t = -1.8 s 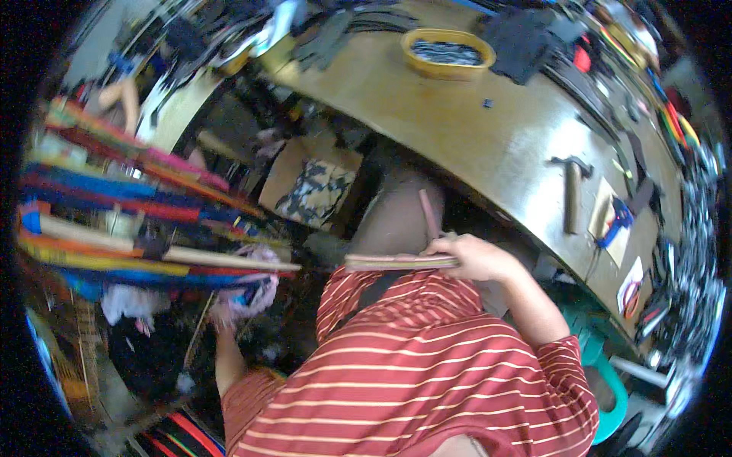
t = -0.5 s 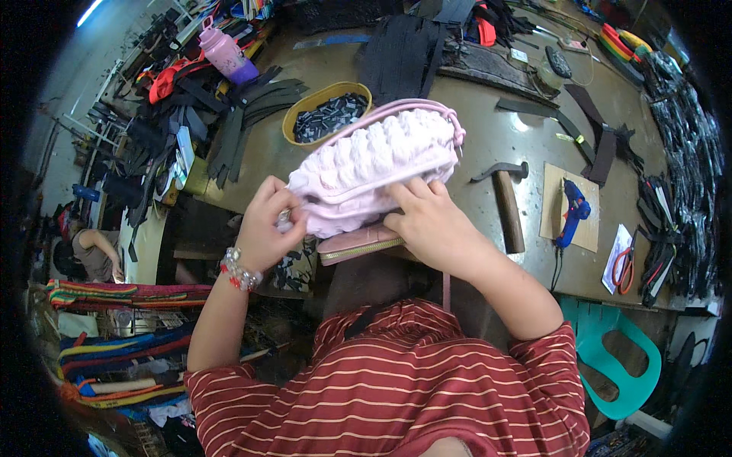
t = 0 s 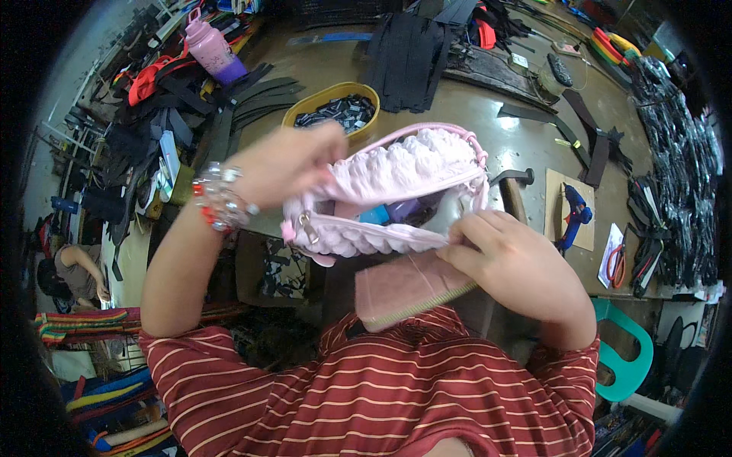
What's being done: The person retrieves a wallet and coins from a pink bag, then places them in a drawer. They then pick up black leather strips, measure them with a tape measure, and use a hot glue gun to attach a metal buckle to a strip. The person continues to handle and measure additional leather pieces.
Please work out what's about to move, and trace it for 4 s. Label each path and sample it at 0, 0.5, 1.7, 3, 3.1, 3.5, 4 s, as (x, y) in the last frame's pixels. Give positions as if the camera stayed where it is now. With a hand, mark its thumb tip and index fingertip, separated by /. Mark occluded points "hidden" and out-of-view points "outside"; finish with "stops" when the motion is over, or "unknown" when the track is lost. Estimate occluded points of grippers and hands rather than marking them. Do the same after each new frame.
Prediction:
pink puffy quilted bag: (387, 192) (414, 193) (384, 219) (378, 213) (374, 217) (383, 205) (386, 196)
long dusty-pink zip wallet: (414, 288) (453, 262) (407, 311) (323, 231) (353, 188) (368, 190) (333, 184)
left hand: (329, 176)/(334, 156) (390, 198)/(384, 156) (367, 197)/(373, 181) (308, 197)/(311, 169) (301, 204)/(302, 174) (391, 232)/(400, 223) (392, 232)/(395, 203)
right hand: (470, 268)/(454, 252) (501, 276)/(494, 245) (454, 297)/(454, 293) (384, 212)/(374, 199) (408, 195)/(401, 181) (420, 189)/(417, 170) (374, 179)/(374, 174)

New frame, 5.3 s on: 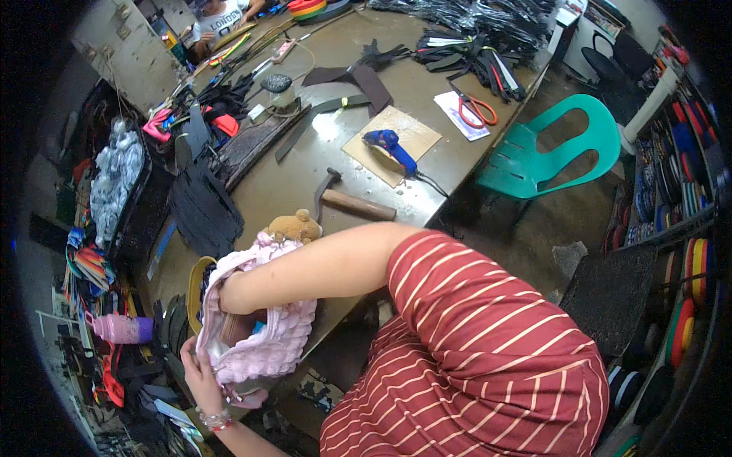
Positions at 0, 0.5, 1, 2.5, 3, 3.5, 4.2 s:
pink puffy quilted bag: (257, 314) (279, 321) (258, 320) (242, 305) stops
left hand: (203, 353)/(197, 346) (234, 383)/(227, 373) (207, 370)/(182, 360) (334, 283)/(335, 271) (482, 208)/(498, 197) (526, 183)/(517, 163) (536, 175)/(529, 146)
right hand: (250, 316)/(234, 310) (259, 308)/(256, 304) (506, 150)/(501, 158) (556, 150)/(552, 147) (587, 144)/(585, 137) (580, 143)/(580, 142) (561, 147)/(562, 147)

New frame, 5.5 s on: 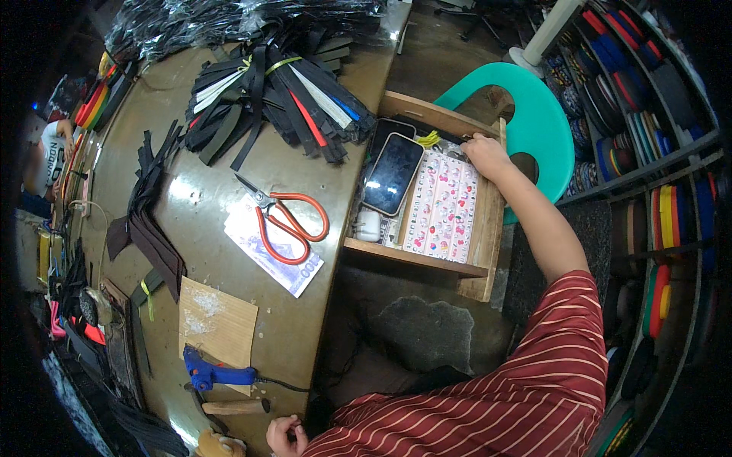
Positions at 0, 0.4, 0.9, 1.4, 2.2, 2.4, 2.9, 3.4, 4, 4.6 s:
handful of coins: hidden (491, 134) hidden hidden hidden hidden hidden hidden hidden (298, 437)
left hand: (294, 422)/(294, 416) (294, 419)/(293, 415) (293, 422)/(291, 415) (291, 420)/(288, 414) (294, 420)/(293, 414) (295, 421)/(295, 416) (292, 422)/(291, 418) (290, 423)/(289, 418) (295, 423)/(293, 418) (273, 436)/(279, 420)
right hand: (470, 155)/(469, 154) (501, 123)/(489, 126) (459, 151)/(462, 151) (442, 154)/(454, 146) (452, 135)/(452, 143) (452, 157)/(462, 147) (457, 132)/(453, 138) (440, 143)/(443, 144) (432, 139)/(437, 137) (304, 440)/(294, 431)

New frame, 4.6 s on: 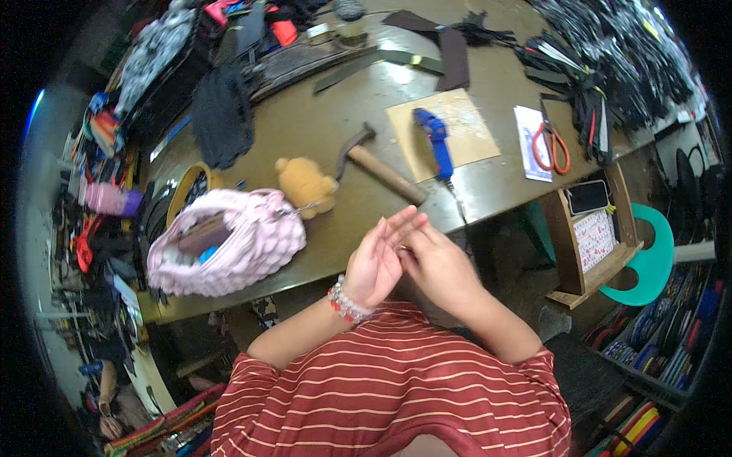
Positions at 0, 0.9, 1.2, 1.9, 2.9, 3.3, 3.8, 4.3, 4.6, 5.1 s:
handful of coins: (401, 248) (306, 240) (299, 241) (309, 245) (309, 243) (310, 241) (307, 242) (305, 242) (309, 241) (317, 245)
wooden-handled hammer: (379, 168) (369, 158) (353, 129) (364, 135) stops
left hand: (384, 225)/(411, 220) (292, 225)/(308, 201) (278, 228)/(304, 203) (285, 235)/(311, 211) (278, 237)/(309, 212) (275, 237)/(310, 211) (274, 239)/(308, 211) (275, 238)/(306, 211) (276, 239)/(308, 213) (283, 238)/(312, 214)
right hand: (404, 254)/(408, 240) (358, 184)/(358, 158) (351, 150)/(339, 130) (318, 244)/(322, 233) (338, 214)/(330, 216) (317, 242)/(328, 234) (319, 245)/(315, 237) (311, 244)/(315, 236) (318, 237)/(324, 234) (312, 238)/(320, 232)

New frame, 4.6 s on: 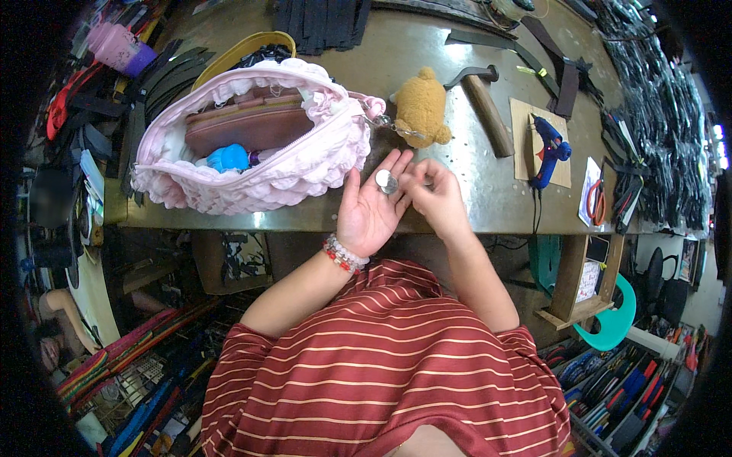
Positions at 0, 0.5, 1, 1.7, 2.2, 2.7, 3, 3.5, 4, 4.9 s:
pink puffy quilted bag: (252, 139) (252, 139) (252, 139) (268, 181) (279, 158) (86, 118) (137, 131) stops
brown teddy bear keychain: (421, 110) (421, 110) (421, 110) (421, 110) (421, 110) (175, 9) (167, 40) (171, 49) stops
handful of coins: (387, 182) (393, 189) (410, 185) hidden hidden hidden hidden hidden hidden (459, 274)
small pale pink zip wallet: hidden hidden hidden hidden hidden hidden hidden hidden (373, 236) (357, 277)
left hand: (347, 164)/(395, 151) (356, 166)/(398, 154) (366, 163)/(403, 153) (257, 272)/(260, 256) (205, 174)/(188, 167) unknown
right hand: (401, 182)/(406, 182) (390, 179)/(402, 177) (394, 193)/(403, 179) (374, 220)/(353, 185) (416, 151)/(412, 115) (459, 162)/(441, 168) (398, 248)/(387, 258) (392, 248)/(386, 236) (398, 288)/(396, 276) (429, 279)/(427, 249)

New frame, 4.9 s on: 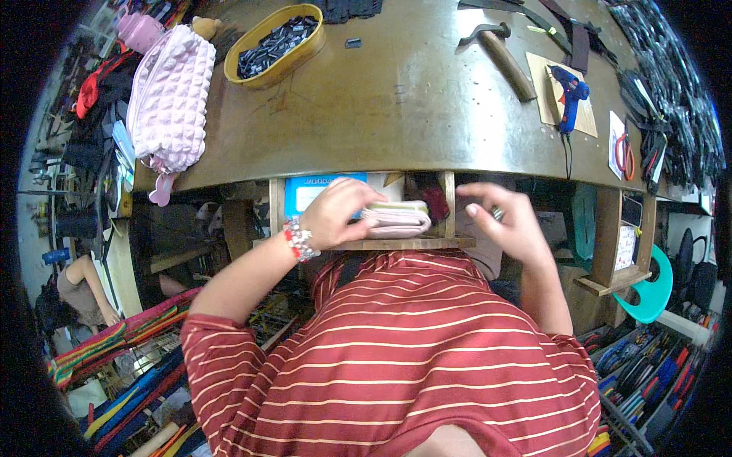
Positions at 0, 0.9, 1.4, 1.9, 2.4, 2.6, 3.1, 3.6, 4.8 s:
small pale pink zip wallet: (392, 219) (368, 162) (377, 165) (412, 188) (399, 185) (405, 188) (376, 187) (367, 191) (388, 206)
left hand: (371, 222)/(378, 201) (322, 128)/(387, 134) (337, 134)/(395, 139) (397, 156)/(431, 168) (371, 151)/(416, 165) (394, 169)/(415, 160) (364, 181)/(354, 134) (334, 186)/(338, 135) (367, 195)/(367, 162)
right hand: (467, 219)/(463, 191) (416, 219)/(389, 213) (417, 236)/(398, 223) (416, 174)/(425, 145) (435, 241)/(424, 229) (418, 180)/(429, 171) (425, 224)/(409, 193) (413, 237)/(396, 202) (402, 204)/(405, 205)

